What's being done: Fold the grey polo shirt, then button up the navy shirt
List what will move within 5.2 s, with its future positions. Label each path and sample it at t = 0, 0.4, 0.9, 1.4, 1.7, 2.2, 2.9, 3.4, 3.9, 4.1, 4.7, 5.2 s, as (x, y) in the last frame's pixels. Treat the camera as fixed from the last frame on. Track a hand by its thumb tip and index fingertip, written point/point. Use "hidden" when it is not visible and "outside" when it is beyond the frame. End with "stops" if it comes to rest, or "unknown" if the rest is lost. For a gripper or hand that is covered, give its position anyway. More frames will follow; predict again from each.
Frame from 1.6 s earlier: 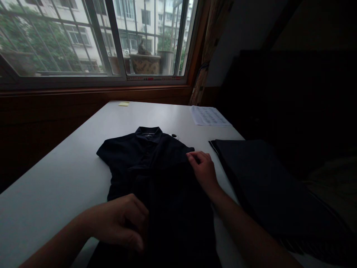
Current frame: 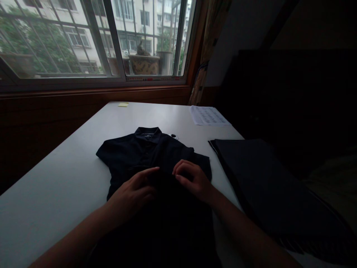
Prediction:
right hand: (176, 177)/(177, 179) (175, 178)/(175, 181) (173, 180)/(170, 180) (172, 180)/(170, 176) (169, 182)/(167, 178) (174, 202)/(176, 208) (165, 206)/(166, 204) (166, 199)/(166, 201) (169, 182)/(170, 185) (167, 185)/(168, 188) (165, 186)/(165, 189) (167, 181)/(167, 177)

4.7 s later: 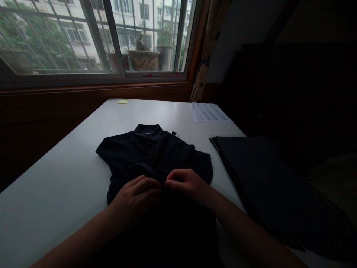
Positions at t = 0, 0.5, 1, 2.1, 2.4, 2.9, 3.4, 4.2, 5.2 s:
left hand: (158, 197)/(163, 194) (157, 196)/(162, 194) (157, 196)/(162, 193) (153, 197)/(155, 195) (155, 195)/(156, 193) (155, 194)/(158, 186) (155, 193)/(156, 192) (155, 195)/(156, 195) (151, 199)/(156, 199)
right hand: (166, 184)/(166, 187) (168, 179)/(168, 175) (165, 188)/(166, 187) (159, 190)/(162, 194) (159, 189)/(162, 194) (163, 184)/(165, 195) (163, 185)/(160, 191) (164, 185)/(161, 191) (164, 191)/(162, 191)

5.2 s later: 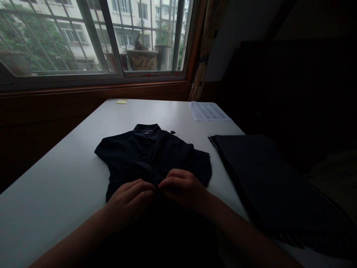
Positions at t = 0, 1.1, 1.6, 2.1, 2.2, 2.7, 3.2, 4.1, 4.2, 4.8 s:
navy short-sleeved button shirt: (158, 200) (158, 203) (157, 205) (157, 205) (157, 205) (157, 204) (158, 199) (158, 192) stops
left hand: (150, 198)/(155, 197) (151, 201)/(157, 202) (150, 201)/(154, 206) (151, 201)/(156, 205) (151, 202)/(156, 205) (150, 203)/(158, 202) (148, 191)/(155, 190) (135, 166)/(139, 158) (135, 165)/(141, 158) (147, 188)/(138, 197)
right hand: (163, 190)/(160, 190) (162, 197)/(158, 193) (163, 197)/(162, 200) (163, 199)/(161, 199) (164, 199)/(161, 199) (164, 198)/(161, 196) (166, 182)/(163, 186) (187, 176)/(186, 170) (192, 190)/(183, 183) (177, 164)/(176, 156)

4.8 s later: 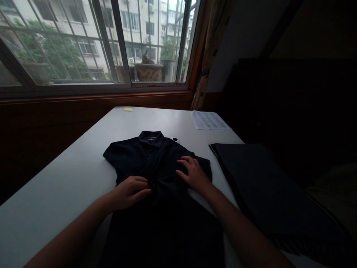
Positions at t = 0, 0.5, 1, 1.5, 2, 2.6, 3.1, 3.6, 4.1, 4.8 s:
navy short-sleeved button shirt: (162, 195) (159, 196) (157, 195) (154, 191) (148, 187) (152, 190) (147, 199) stops
left hand: (152, 190)/(143, 198) (136, 174)/(138, 178) (111, 158)/(110, 149) (99, 146)/(96, 139) (100, 139)/(103, 132) (123, 219)/(141, 192) unknown
right hand: (179, 170)/(178, 162) (184, 163)/(184, 155) (183, 158)/(183, 151) (190, 154)/(192, 150) (199, 137)/(197, 136) (179, 202)/(170, 184) outside outside (187, 153)/(186, 146) (166, 159)/(162, 155)

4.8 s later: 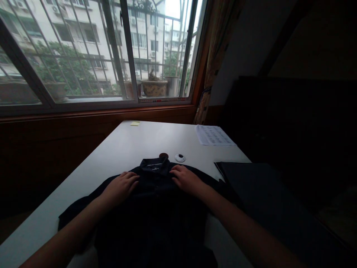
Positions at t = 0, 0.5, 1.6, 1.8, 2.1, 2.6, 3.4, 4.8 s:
navy short-sleeved button shirt: (155, 222) (155, 208) (160, 208) (159, 209) (157, 211) stops
left hand: (138, 181)/(140, 178) (144, 166)/(144, 157) (151, 197)/(155, 183) (146, 218)/(153, 199) (130, 246)/(142, 226) unknown
right hand: (174, 179)/(170, 174) (163, 167)/(163, 158) (187, 224)/(182, 200) (192, 234)/(185, 205) (205, 244)/(192, 211) (135, 216)/(132, 196) (110, 224)/(107, 205) (131, 185)/(131, 171)

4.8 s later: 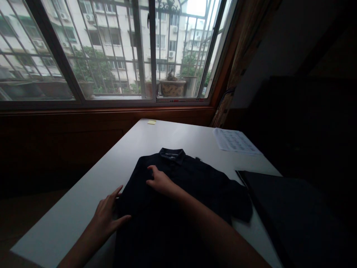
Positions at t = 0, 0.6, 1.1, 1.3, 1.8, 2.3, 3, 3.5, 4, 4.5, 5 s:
left hand: (129, 213)/(122, 187) (126, 206)/(131, 197) (129, 210)/(133, 207) (127, 200)/(130, 196) (125, 192)/(126, 187) (122, 203)/(127, 198) (123, 203)/(130, 194) (121, 207)/(136, 194) (124, 214)/(142, 199) (126, 216)/(139, 201) (144, 183)/(149, 173)
right hand: (149, 182)/(149, 168) (166, 181)/(162, 170) (155, 163)/(158, 154) (150, 161)/(153, 152) (152, 158)/(150, 153) (150, 165)/(152, 153) (156, 193)/(155, 167) (161, 188)/(157, 177) (150, 161)/(146, 158) (146, 159)/(144, 155) (153, 177)/(157, 161)

